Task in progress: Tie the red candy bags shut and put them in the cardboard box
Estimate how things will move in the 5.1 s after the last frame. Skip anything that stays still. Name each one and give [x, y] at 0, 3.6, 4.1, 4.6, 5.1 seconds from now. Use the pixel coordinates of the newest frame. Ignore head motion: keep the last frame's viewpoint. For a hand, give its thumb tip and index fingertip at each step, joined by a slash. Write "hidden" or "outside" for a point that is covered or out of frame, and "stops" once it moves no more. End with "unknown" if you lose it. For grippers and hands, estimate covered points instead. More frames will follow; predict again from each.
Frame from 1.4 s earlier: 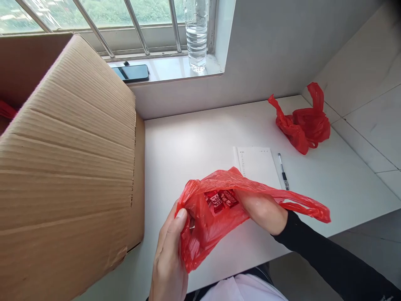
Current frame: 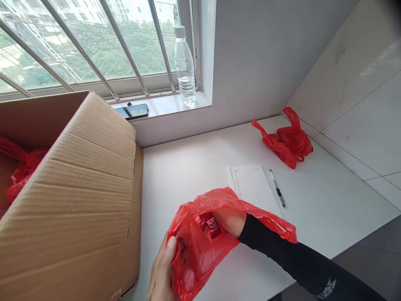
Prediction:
red plastic candy bag: [207, 234] [224, 257] [238, 297] outside [247, 295]
left hand: [172, 232]/[175, 222] outside/[174, 258] outside/[172, 278] outside/[165, 288] [153, 263]/[173, 276]
right hand: [206, 205]/[211, 214] [297, 220]/[289, 204] [310, 246]/[293, 235] [310, 254]/[296, 228] [312, 239]/[296, 226]

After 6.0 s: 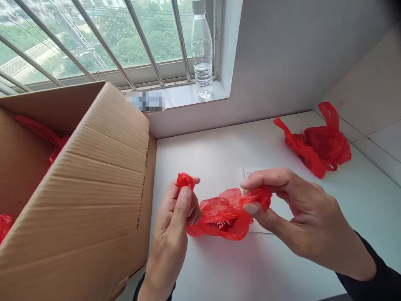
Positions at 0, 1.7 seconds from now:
red plastic candy bag: [222, 215] [216, 224]
left hand: [190, 192]/[199, 189] [187, 248]/[186, 225]
right hand: [248, 207]/[243, 194] [241, 194]/[241, 190]

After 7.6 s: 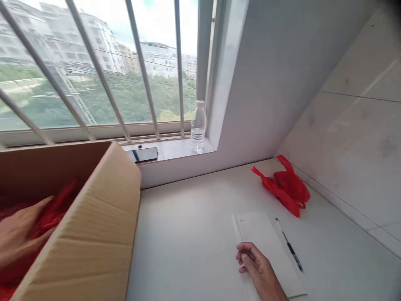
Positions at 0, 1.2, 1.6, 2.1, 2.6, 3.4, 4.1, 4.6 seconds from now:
red plastic candy bag: [283, 197] [261, 263] outside outside outside outside outside outside
right hand: [246, 250]/[239, 250] [274, 256]/[268, 256] outside outside outside outside outside outside

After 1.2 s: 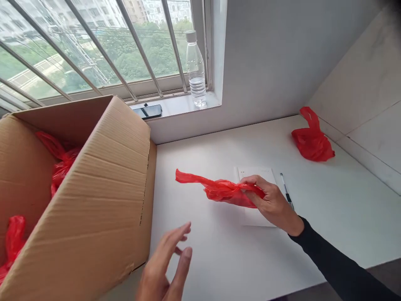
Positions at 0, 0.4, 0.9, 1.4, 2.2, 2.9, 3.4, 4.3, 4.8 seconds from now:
red plastic candy bag: [231, 192] [225, 225] [222, 226] [223, 227] [223, 232] [223, 231] [227, 234] [220, 241] [222, 246]
left hand: [194, 244]/[190, 216] [215, 235]/[222, 224] [218, 243]/[222, 232] [206, 240]/[207, 227] [208, 238]/[210, 235] [194, 239]/[195, 231] [188, 246]/[184, 249] [196, 251]/[189, 219] unknown
right hand: [244, 189]/[240, 189] [240, 233]/[230, 226] [237, 239]/[230, 236] [246, 236]/[241, 227] [238, 227]/[236, 229] [252, 221]/[252, 223] [269, 233]/[267, 219] [244, 249]/[228, 252] unknown

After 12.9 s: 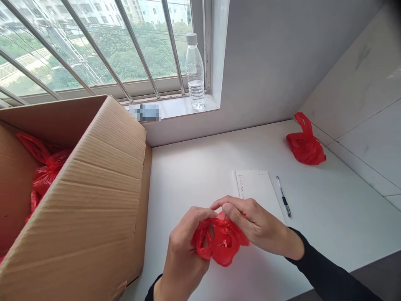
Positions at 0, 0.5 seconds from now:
left hand: [211, 229]/[219, 224] [202, 238]/[208, 214]
right hand: [222, 206]/[210, 213] [229, 212]/[228, 216]

